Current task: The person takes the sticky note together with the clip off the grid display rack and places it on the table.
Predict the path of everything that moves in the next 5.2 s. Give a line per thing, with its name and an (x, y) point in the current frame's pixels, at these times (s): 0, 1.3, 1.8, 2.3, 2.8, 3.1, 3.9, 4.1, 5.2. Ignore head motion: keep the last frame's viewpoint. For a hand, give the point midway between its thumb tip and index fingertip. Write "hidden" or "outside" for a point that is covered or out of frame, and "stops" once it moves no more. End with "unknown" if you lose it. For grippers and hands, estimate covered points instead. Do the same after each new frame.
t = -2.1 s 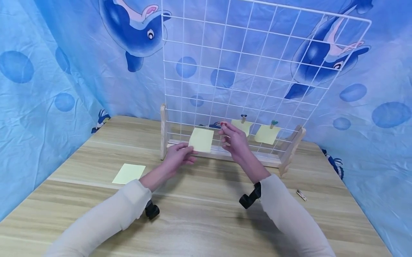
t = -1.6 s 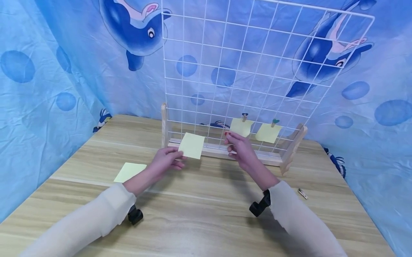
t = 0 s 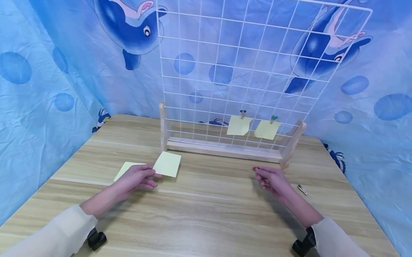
yellow sticky note: (167, 164) (165, 173) (165, 173) (159, 173) stops
wooden clip with red decoration: (256, 171) (292, 193) (287, 193) stops
left hand: (149, 171) (141, 179) (141, 179) (136, 179) (133, 182) (133, 179) (149, 172) (155, 170) (185, 159)
right hand: (252, 171) (289, 191) (292, 189) (292, 185) (290, 179) (289, 177) (273, 170) (268, 169) (251, 148)

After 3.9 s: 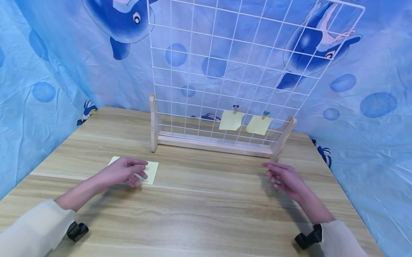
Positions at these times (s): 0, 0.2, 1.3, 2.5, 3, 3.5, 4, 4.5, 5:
left hand: (139, 167) (145, 166) (177, 155) (209, 137) (216, 130) (221, 128) stops
right hand: (264, 165) (259, 164) (243, 144) (239, 114) (234, 107) stops

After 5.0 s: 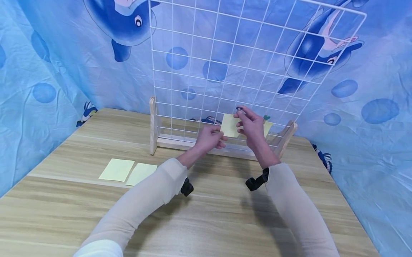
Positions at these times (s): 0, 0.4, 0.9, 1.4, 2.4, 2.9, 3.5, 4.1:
yellow sticky note: (230, 126) (230, 127) (224, 132) (216, 136) (198, 146) (190, 154) (180, 162) (175, 171)
wooden clip with dark blue decoration: (238, 111) (240, 110) (241, 113) (241, 119) (239, 135) (241, 151) (252, 168) (263, 182)
left hand: (221, 133) (219, 134) (212, 139) (203, 143) (185, 155) (177, 161) (167, 171) (159, 177)
right hand: (235, 108) (237, 108) (237, 111) (238, 117) (236, 135) (238, 150) (249, 166) (261, 181)

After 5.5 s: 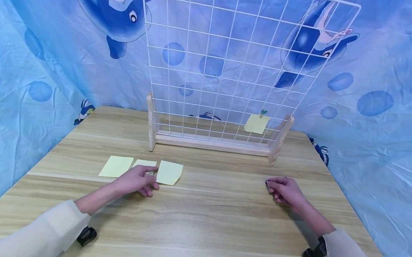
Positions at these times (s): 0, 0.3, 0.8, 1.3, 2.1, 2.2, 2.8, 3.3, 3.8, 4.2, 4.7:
left hand: (151, 175) (149, 176) (151, 175) (158, 173) (186, 165) (189, 164) (210, 156) (226, 149) (236, 138) (242, 127) (247, 124)
right hand: (266, 183) (267, 182) (272, 179) (272, 173) (270, 161) (269, 159) (269, 142) (268, 122) (266, 111) (263, 109) (262, 109)

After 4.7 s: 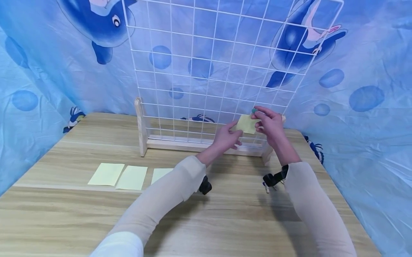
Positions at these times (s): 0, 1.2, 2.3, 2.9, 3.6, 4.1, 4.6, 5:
yellow sticky note: (247, 124) (247, 125) (240, 129) (228, 133) (218, 146) (210, 157) (203, 169) (196, 178)
wooden clip with green decoration: (254, 113) (254, 113) (256, 111) (254, 118) (248, 136) (245, 154) (243, 174) (243, 181)
left hand: (238, 125) (238, 128) (229, 133) (217, 138) (206, 151) (199, 163) (191, 173) (183, 184)
right hand: (252, 109) (252, 109) (254, 107) (251, 115) (246, 134) (243, 153) (240, 172) (241, 178)

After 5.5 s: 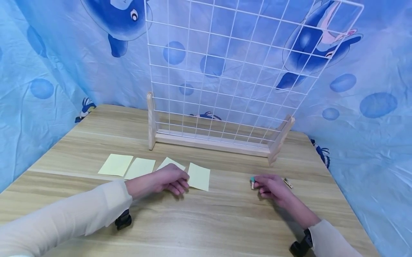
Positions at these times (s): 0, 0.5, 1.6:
left hand: (184, 185) (182, 184) (180, 169)
right hand: (251, 181) (252, 179) (255, 172)

